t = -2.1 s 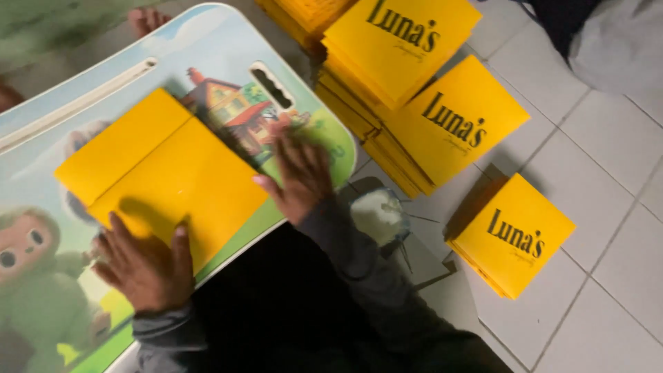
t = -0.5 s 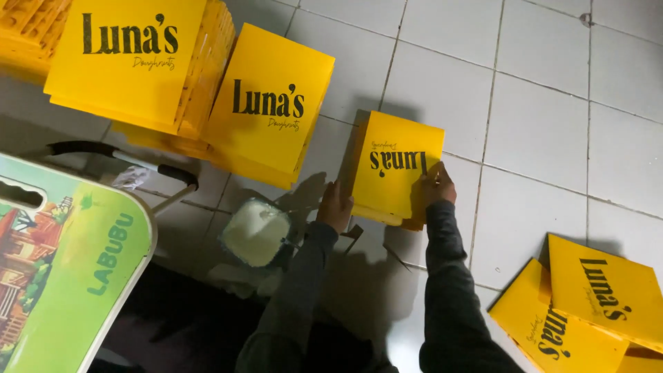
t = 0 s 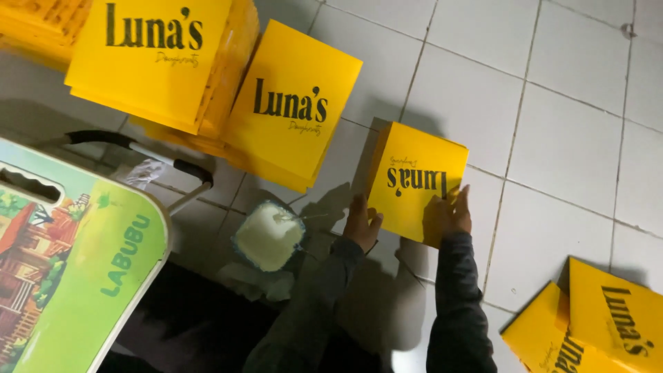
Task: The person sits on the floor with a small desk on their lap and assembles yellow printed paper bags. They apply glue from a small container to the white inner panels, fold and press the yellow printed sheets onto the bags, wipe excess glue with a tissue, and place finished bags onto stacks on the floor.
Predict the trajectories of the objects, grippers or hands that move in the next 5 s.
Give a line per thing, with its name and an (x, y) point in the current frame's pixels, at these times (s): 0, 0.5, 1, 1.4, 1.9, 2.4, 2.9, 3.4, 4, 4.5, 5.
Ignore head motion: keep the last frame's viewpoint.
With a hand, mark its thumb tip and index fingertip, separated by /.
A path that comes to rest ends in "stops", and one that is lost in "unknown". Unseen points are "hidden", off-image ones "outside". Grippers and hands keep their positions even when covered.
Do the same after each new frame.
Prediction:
yellow Luna's paper bag: (417, 184) (405, 186) (381, 160) (370, 161) (370, 161) (370, 161) (370, 161) (370, 161) (370, 161) (370, 161) hidden
yellow Luna's paper bag: (293, 104) (293, 104) (294, 113) (298, 101) (87, 195) outside outside (40, 343) (302, 282) (405, 194) (378, 153)
small stack of yellow bags: (408, 201) (395, 201) (374, 176) (374, 198) stops
left hand: (375, 212)/(366, 189) (295, 190)/(282, 168) (265, 180)/(246, 162) (274, 161)/(254, 154) outside/(53, 312) outside outside outside (175, 293)/(227, 266) (330, 219)/(327, 195) (352, 190)/(327, 166)
right hand: (437, 206)/(447, 193) (408, 190)/(447, 178) (395, 158)/(434, 144) (299, 157)/(338, 135) (217, 308)/(217, 288) outside outside (186, 344)/(171, 303) (371, 274)/(363, 275) (430, 208)/(456, 185) (397, 165)/(414, 164)

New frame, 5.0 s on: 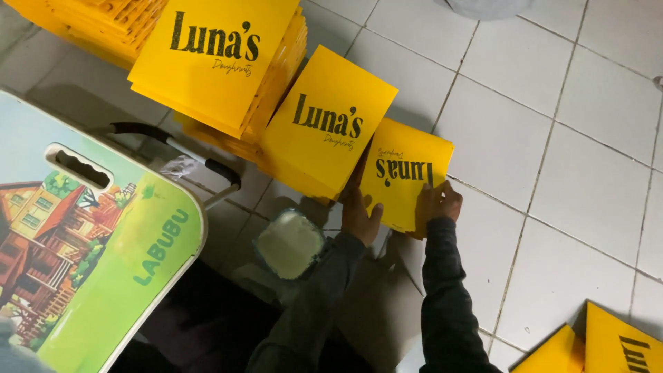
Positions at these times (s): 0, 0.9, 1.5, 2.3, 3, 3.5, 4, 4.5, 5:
yellow Luna's paper bag: (406, 174) (397, 187) stops
yellow Luna's paper bag: (328, 120) (306, 129) (226, 214) outside outside (23, 346) (14, 340) (46, 344) (6, 366)
grey and white cardboard insert: hidden hidden hidden hidden hidden hidden (315, 370) (392, 323) (425, 295)
left hand: (378, 206)/(356, 181) (331, 186)/(304, 149) (185, 288)/(184, 250) outside outside outside outside outside/(19, 362) outside
right hand: (423, 187)/(440, 188) (320, 197)/(331, 180) (260, 297)/(275, 234) outside outside/(87, 348) (120, 370)/(105, 277) (128, 335)/(116, 279) (389, 304)/(417, 280) (464, 271)/(459, 257)

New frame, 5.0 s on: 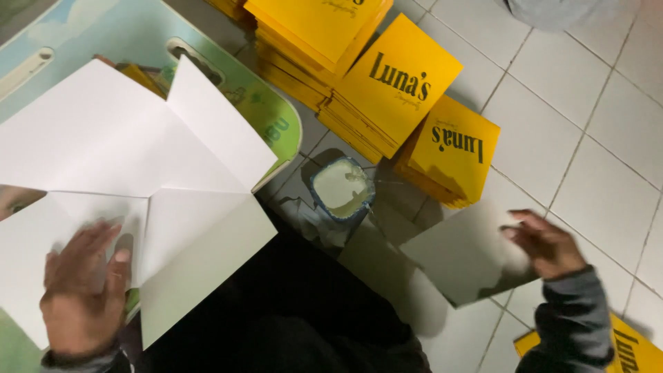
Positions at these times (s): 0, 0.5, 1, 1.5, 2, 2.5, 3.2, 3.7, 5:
yellow Luna's paper bag: (456, 147) (456, 147) (456, 147) (456, 147) (456, 147) (456, 147) (512, 167) (458, 159) (365, 151)
yellow Luna's paper bag: (140, 197) (139, 224) (151, 211) (178, 260) (166, 199) (137, 200) stops
grey and white cardboard insert: (471, 252) (149, 217) (165, 204) (150, 149) (173, 191) (145, 194) stops
left hand: (130, 251)/(117, 232) (35, 265)/(36, 237) (142, 242)/(102, 212) outside (138, 246)/(89, 213) (405, 194)/(410, 165) (472, 166)/(474, 120) (402, 224)/(437, 192) (294, 295)/(302, 255)
right hand: (511, 238)/(510, 226) (207, 189)/(211, 199) (243, 187)/(205, 192) (182, 90)/(182, 72) (206, 158)/(197, 132) (457, 203)/(479, 187) (562, 204)/(574, 197) (559, 189)/(563, 180) (439, 230)/(575, 187)

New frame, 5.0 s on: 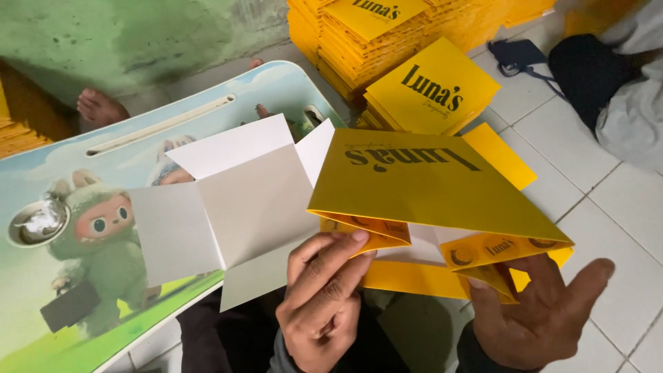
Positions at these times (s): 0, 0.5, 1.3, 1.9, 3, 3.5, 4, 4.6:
yellow Luna's paper bag: (430, 202) (414, 193) (345, 189) (335, 170) (250, 194) (288, 216) (331, 214) (444, 233)
left hand: (356, 286)/(374, 253) (336, 291)/(349, 260) (285, 258)/(276, 212) (261, 277)/(248, 242) outside/(291, 314) unknown
right hand: (481, 286)/(598, 261) (481, 276)/(576, 261) (361, 244)/(399, 216) (395, 216)/(411, 234) (315, 257)/(312, 248) (286, 323)/(275, 319) (377, 298)/(387, 281) (519, 339)/(551, 300)

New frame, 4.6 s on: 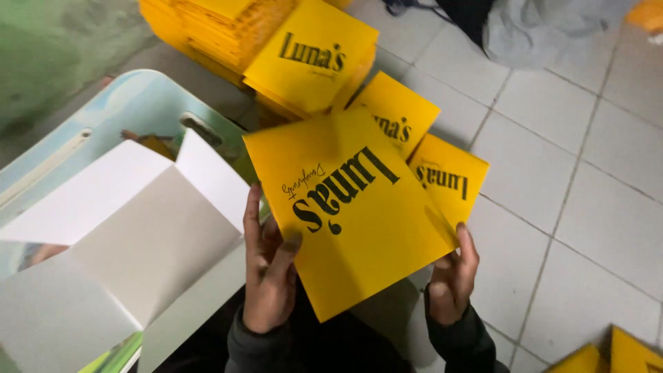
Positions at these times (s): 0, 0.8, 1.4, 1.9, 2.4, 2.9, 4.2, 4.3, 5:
yellow Luna's paper bag: (347, 207) (441, 181) stops
yellow Luna's paper bag: (150, 243) (150, 243) (150, 243) (150, 243) (150, 243) (150, 243) (188, 239) stops
thin glue applicator stick: hidden hidden (376, 218) (368, 241) (370, 236) (339, 232) (345, 236) (345, 238) (336, 254)
left hand: (297, 249)/(265, 192) (414, 208)/(398, 183) (310, 261)/(300, 237) (317, 254)/(305, 237) (314, 255)/(302, 235) (306, 260)/(297, 234) (218, 251)/(190, 212) stops
right hand: (443, 282)/(462, 232) (453, 202)/(467, 200) (374, 221)/(384, 209) (375, 240)/(378, 238) (375, 248)/(374, 241) (345, 233)/(341, 229) (358, 235)/(356, 235) (358, 234)/(356, 233) (343, 253)/(343, 248)

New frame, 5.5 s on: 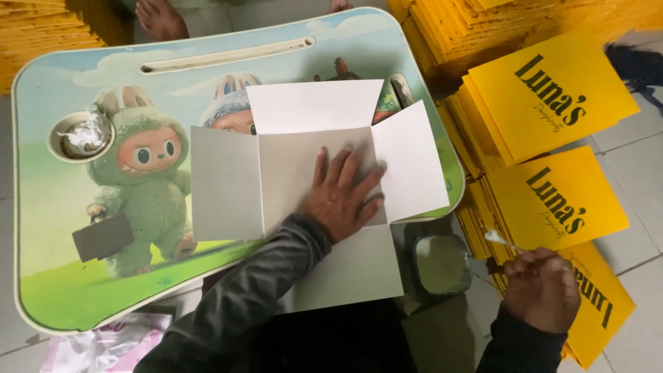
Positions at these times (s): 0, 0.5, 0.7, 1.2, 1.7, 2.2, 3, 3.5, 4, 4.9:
thin glue applicator stick: (506, 242) (417, 125) (409, 124) (397, 123) (433, 122) (429, 121) (444, 145) (460, 189) (443, 128) (452, 208)
left hand: (378, 198)/(383, 168) (374, 196)/(391, 162) (372, 194)/(389, 160) (374, 193)/(389, 161) (374, 193)/(390, 160) stops
right hand: (549, 260)/(539, 256) (449, 120)/(440, 122) (434, 115)/(429, 119) (421, 112)/(414, 114) (459, 112)/(450, 115) (461, 110)/(452, 114) (472, 132)/(460, 138) (494, 182)/(477, 181) (472, 127)/(460, 129) (484, 215)/(466, 209)

